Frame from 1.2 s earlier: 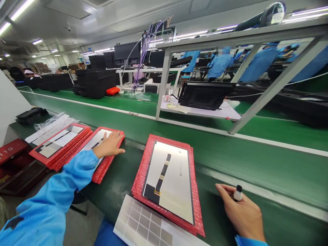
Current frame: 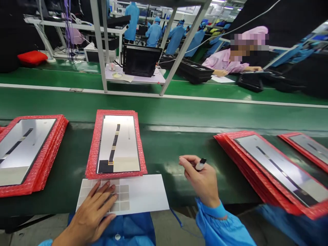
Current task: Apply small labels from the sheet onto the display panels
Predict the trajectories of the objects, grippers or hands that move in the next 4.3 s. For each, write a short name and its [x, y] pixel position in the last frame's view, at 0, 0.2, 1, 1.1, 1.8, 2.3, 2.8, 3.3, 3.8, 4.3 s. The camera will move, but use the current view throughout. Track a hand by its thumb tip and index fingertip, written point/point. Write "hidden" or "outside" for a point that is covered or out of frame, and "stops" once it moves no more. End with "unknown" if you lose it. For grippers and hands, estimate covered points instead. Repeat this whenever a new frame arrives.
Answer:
black and white pen-like tool: [200, 165] [191, 185] [174, 196] [170, 196] [191, 188] [179, 191] [176, 192] stops
white sheet of gray labels: [123, 195] [122, 196] [99, 193] stops
left hand: [111, 210]/[118, 196] [111, 208]/[117, 195] [95, 201]/[102, 195] [111, 208]/[118, 199] [151, 210]/[158, 192] [153, 211]/[159, 192] stops
right hand: [181, 157]/[180, 160] [181, 177]/[181, 172] [166, 189]/[169, 178] [163, 187]/[168, 177] [185, 180]/[169, 183] [164, 187]/[163, 186] stops

